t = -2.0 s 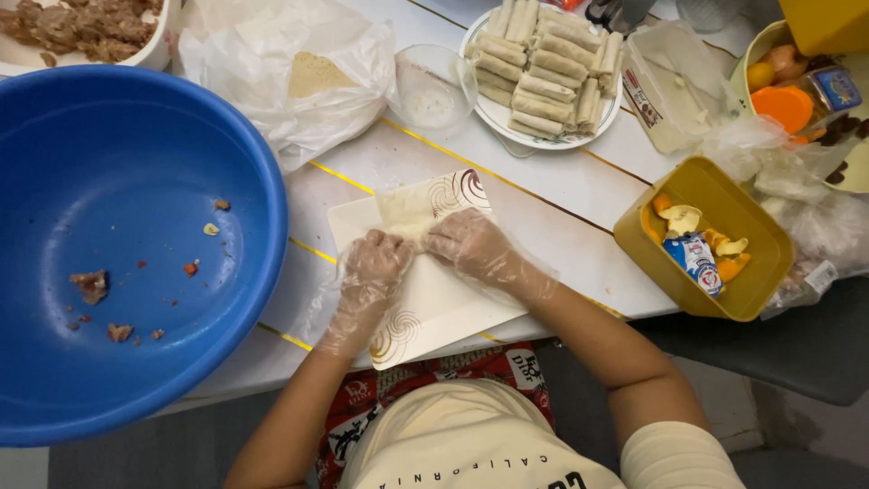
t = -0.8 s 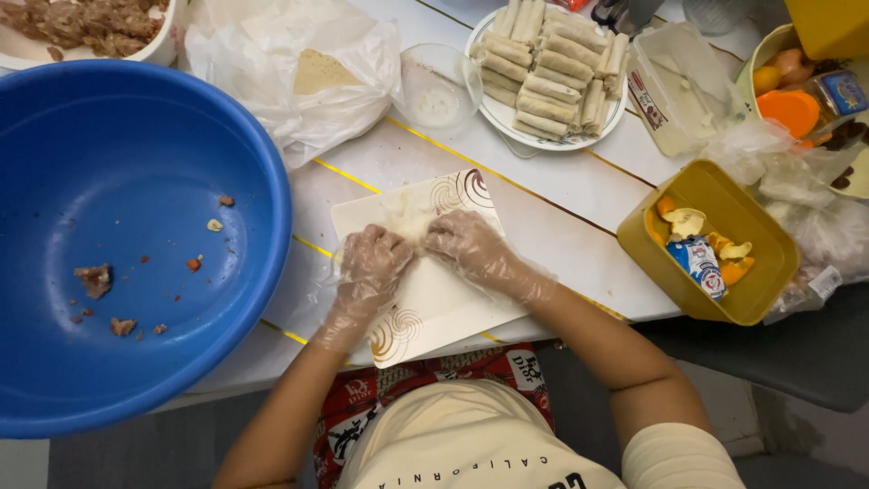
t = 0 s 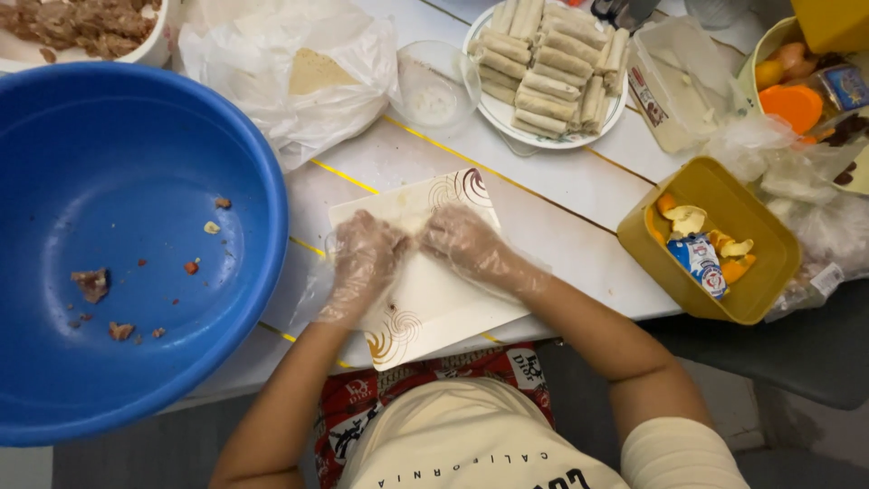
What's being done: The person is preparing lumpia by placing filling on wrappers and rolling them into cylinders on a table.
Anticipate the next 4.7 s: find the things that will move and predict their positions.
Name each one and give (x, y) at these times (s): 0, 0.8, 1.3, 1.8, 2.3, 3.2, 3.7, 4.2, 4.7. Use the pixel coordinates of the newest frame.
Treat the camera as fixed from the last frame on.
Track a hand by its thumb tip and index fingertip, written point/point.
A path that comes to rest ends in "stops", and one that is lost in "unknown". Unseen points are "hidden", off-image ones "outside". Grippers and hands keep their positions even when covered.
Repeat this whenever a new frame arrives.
lumpia roll: (413, 234) (416, 263) (411, 249) (429, 214) (459, 159) (467, 125) (480, 135) (483, 138) (488, 149)
left hand: (411, 244)/(401, 245) (406, 275)/(404, 275) (395, 260)/(399, 260) (410, 220)/(412, 212) (480, 169)/(468, 139) (403, 125)/(436, 110) (468, 142)/(482, 108) (451, 159)/(462, 140) (450, 156)/(463, 149)
right hand: (418, 234)/(423, 244) (427, 272)/(425, 268) (418, 246)/(422, 242) (431, 231)/(425, 202) (498, 177)/(506, 146) (507, 138)/(509, 104) (501, 149)/(501, 119) (515, 154)/(512, 127) (512, 171)/(502, 137)

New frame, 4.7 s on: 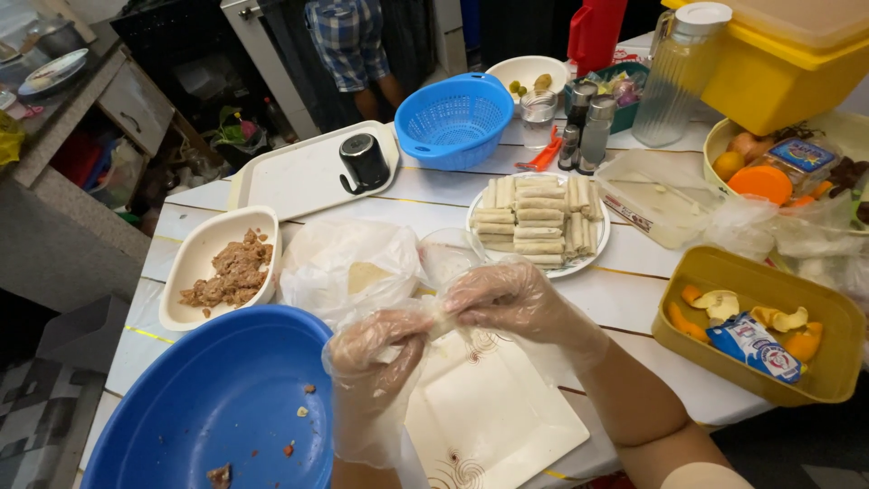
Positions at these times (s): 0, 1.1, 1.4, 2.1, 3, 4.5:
lumpia roll: (441, 316) (440, 309) (448, 297) (430, 305) (443, 299) (433, 297)
left hand: (421, 326)/(425, 321) (441, 320)/(434, 299) (431, 315)/(427, 295) (441, 321)/(430, 292) (445, 317)/(434, 295) (422, 314)/(416, 292)
right hand: (461, 325)/(447, 307) (454, 315)/(447, 300) (458, 318)/(453, 278) (457, 304)/(461, 285) (452, 306)/(452, 299) (456, 310)/(451, 288)

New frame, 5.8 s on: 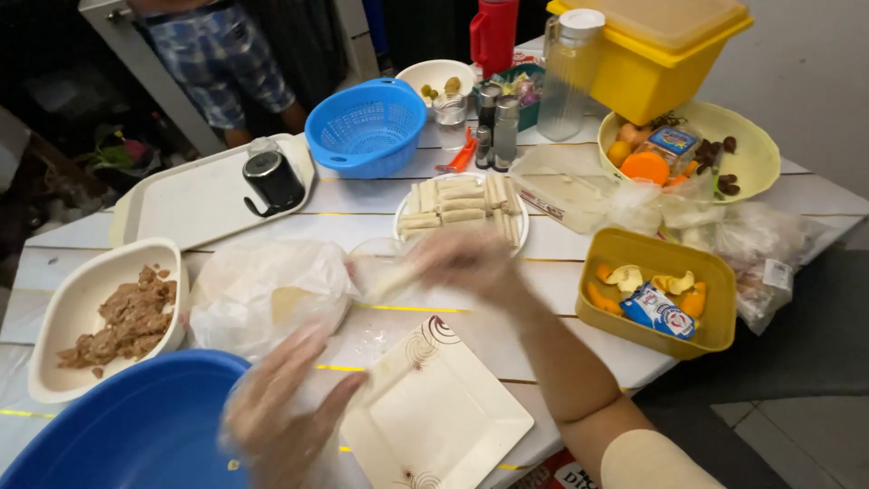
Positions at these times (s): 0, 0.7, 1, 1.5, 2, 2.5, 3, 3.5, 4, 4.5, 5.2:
lumpia roll: (391, 283) (417, 187) (414, 185) (363, 297) (403, 299) (409, 305) (409, 303) (396, 319) (465, 184) (434, 180) (393, 203)
left hand: (357, 366)/(320, 342) (250, 424)/(241, 402) (256, 423)/(253, 402) (352, 323)/(321, 296) (317, 331)/(314, 320) (360, 333)/(351, 331) (365, 352)/(331, 308) (378, 356)/(375, 329) (314, 355)/(302, 331) (290, 357)/(284, 340) (290, 372)/(286, 353)
right hand: (423, 275)/(420, 268) (423, 188)/(421, 179) (431, 172)/(412, 174) (393, 286)/(381, 269) (415, 312)/(410, 285) (418, 321)/(419, 295) (415, 320)/(415, 293) (415, 327)/(403, 303) (492, 179)/(485, 169) (445, 172)/(439, 164) (408, 196)/(398, 196)

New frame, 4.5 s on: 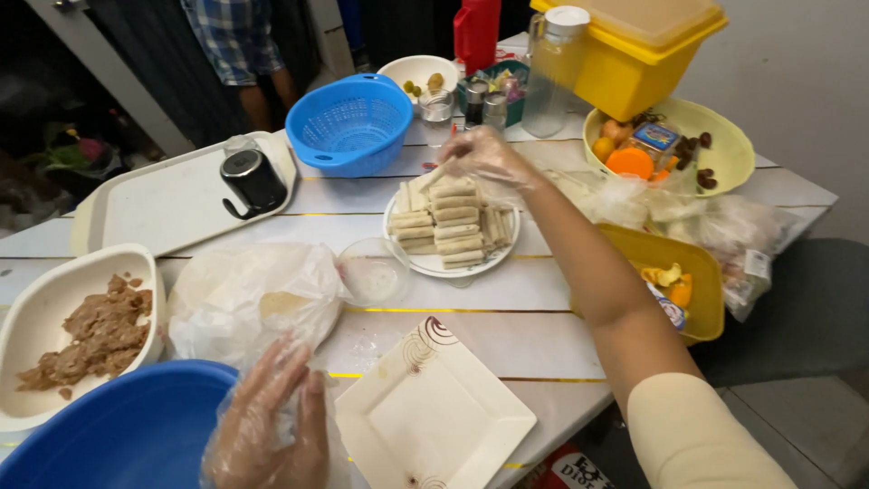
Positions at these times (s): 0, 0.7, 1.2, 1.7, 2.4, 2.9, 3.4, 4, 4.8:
lumpia roll: (433, 177) (390, 201) (393, 205) (391, 205) hidden hidden hidden hidden hidden
left hand: (306, 365)/(300, 347) (301, 380)/(296, 360) (290, 380)/(284, 358) (284, 379)/(279, 357) (264, 392)/(252, 373) outside outside outside outside
right hand: (444, 168)/(438, 161) (405, 194)/(395, 194) (394, 216)/(402, 207) (414, 208)/(405, 217) (396, 207)/(398, 212) (361, 233)/(335, 237) (249, 262)/(226, 262) (259, 322)/(266, 322) (250, 303)/(250, 306)

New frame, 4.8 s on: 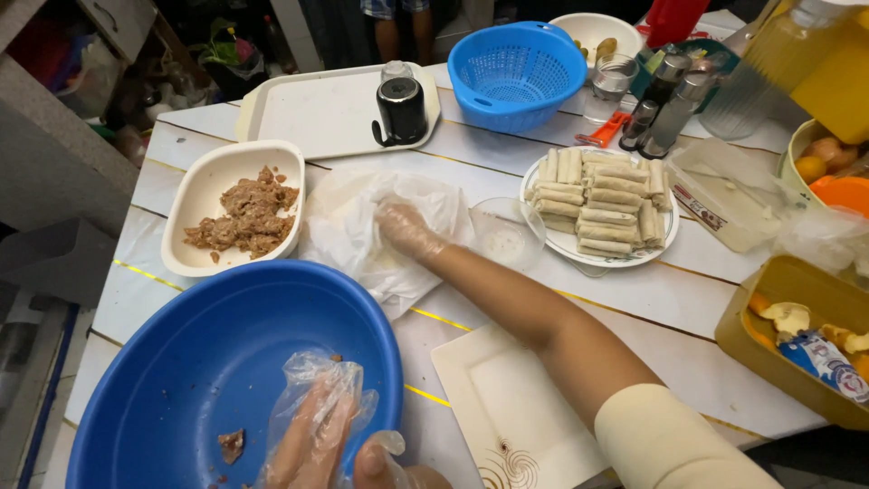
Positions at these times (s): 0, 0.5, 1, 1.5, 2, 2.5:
left hand: (370, 468)/(370, 441) (376, 453)/(373, 421) (368, 432)/(356, 400) (374, 419)/(360, 394) (379, 391)/(360, 360) (430, 265)/(419, 251)
right hand: (378, 225)/(376, 228) (375, 219)/(384, 223) (378, 238)/(387, 233) (413, 270)/(395, 255) (399, 261)/(384, 248) (414, 253)/(408, 243)

